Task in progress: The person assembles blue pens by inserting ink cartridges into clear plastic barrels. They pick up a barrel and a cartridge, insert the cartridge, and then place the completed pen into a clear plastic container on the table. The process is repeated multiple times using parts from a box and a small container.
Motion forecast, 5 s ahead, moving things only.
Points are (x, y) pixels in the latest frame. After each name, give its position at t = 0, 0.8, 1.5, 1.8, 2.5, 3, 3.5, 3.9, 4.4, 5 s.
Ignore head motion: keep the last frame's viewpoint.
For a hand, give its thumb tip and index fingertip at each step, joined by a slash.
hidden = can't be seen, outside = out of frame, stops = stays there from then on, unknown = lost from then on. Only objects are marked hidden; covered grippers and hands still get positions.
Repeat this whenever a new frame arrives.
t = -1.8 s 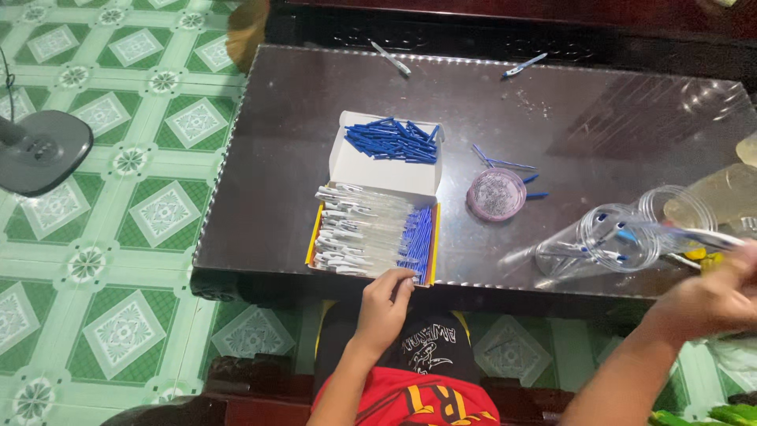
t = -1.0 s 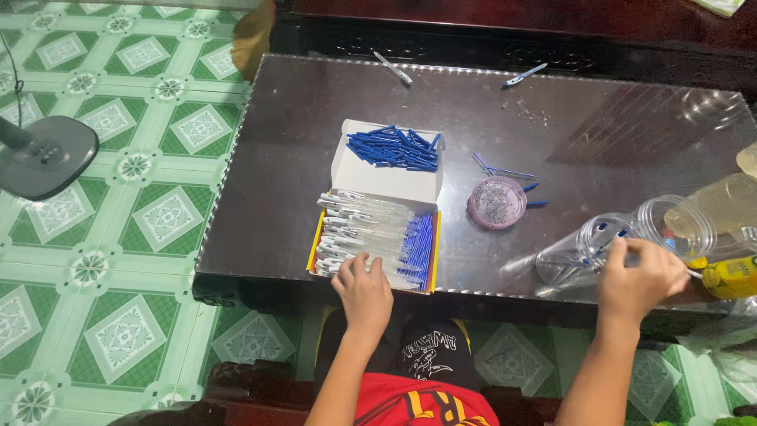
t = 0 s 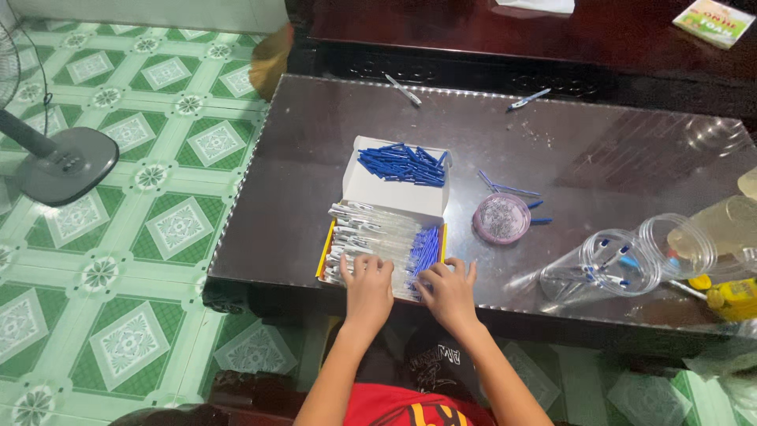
clear pen barrel with white clip: hidden (392, 278) (401, 312) (416, 324) (424, 329) (423, 327) (410, 329) (439, 349) (428, 356) hidden
left hand: (387, 281)/(389, 274) (390, 293)/(385, 273) (396, 315)/(380, 312) (401, 321)/(388, 316) (416, 327)/(407, 327) (414, 324)/(406, 324) (426, 328)/(409, 340) (443, 351)/(449, 353) (443, 354)/(435, 358) (413, 329)/(419, 334)
right hand: (419, 286)/(420, 281) (492, 221)/(500, 214) (497, 227)/(503, 228) (501, 222)/(505, 222) (513, 218)/(517, 210) (518, 215)/(517, 211) (428, 326)/(426, 326) (443, 335)/(441, 328) (439, 340)/(442, 345) (419, 269)/(429, 259)

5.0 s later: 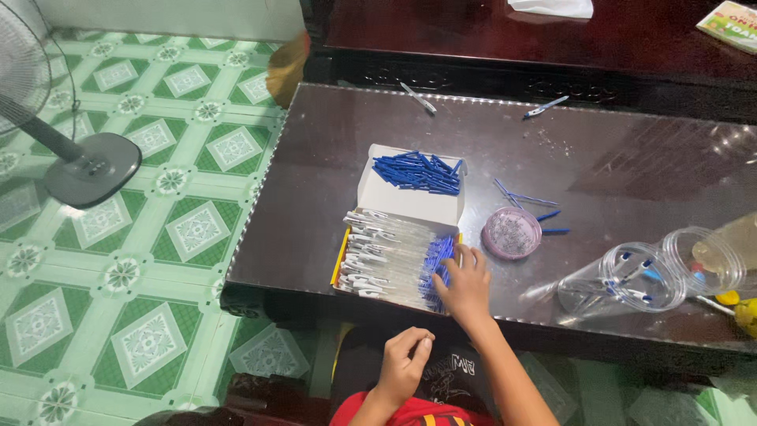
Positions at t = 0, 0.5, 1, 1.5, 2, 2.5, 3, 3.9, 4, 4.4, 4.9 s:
thin blue ink cartridge: hidden hidden hidden (453, 312) (471, 319) (469, 322) (450, 332) (409, 307) (408, 308) (411, 312) (443, 325)
dark blue pen tip section: hidden hidden hidden hidden hidden hidden hidden hidden hidden (452, 218) (472, 305)
left hand: (428, 339)/(433, 343) (416, 333)/(422, 336) (417, 333)/(424, 337) (422, 339)/(428, 344) (427, 344)/(431, 348) (430, 348)/(434, 352) (428, 350)/(424, 361) (396, 334)/(400, 339) (395, 333)/(399, 340) (399, 334)/(403, 341) (424, 346)/(426, 351)
right hand: (434, 277)/(443, 266) (428, 281)/(444, 273) (445, 269)/(443, 266) (435, 323)/(433, 320) (454, 328)/(453, 329) (452, 332)/(453, 332) (431, 347)/(435, 348) (438, 195)/(442, 192) (444, 194)/(446, 194) (449, 229)/(448, 240) (470, 309)/(477, 283)

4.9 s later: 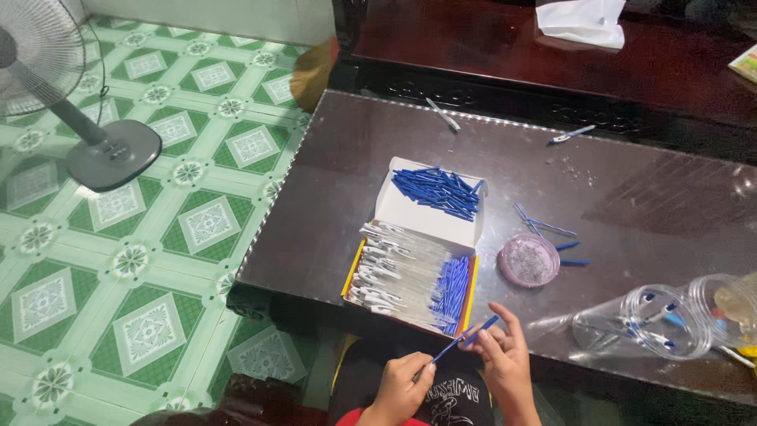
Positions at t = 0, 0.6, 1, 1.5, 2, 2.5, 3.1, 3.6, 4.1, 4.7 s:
clear pen barrel with white clip: hidden hidden hidden hidden hidden hidden hidden hidden (514, 357) (649, 286)
thin blue ink cartridge: (453, 346) (463, 349) (467, 353) (463, 360) (469, 365) hidden hidden hidden hidden hidden
dark blue pen tip section: (484, 328) (503, 328) (508, 332) (495, 340) (498, 336) hidden hidden hidden hidden hidden
left hand: (432, 365)/(433, 370) (437, 369)/(427, 380) (438, 373)/(429, 382) (439, 375)/(431, 386) (455, 386)/(453, 389) (440, 369)/(441, 363) (429, 364)/(427, 342) (448, 362)/(447, 366) (429, 356)/(437, 347) (405, 311)/(405, 295)
right hand: (481, 332)/(490, 305) (498, 332)/(509, 313) (499, 334)/(516, 319) (482, 347)/(505, 323) (488, 341)/(501, 315) (442, 365)/(433, 356) (432, 378)/(441, 350) (434, 379)/(446, 340) (549, 356)/(571, 344) (685, 296)/(709, 285)

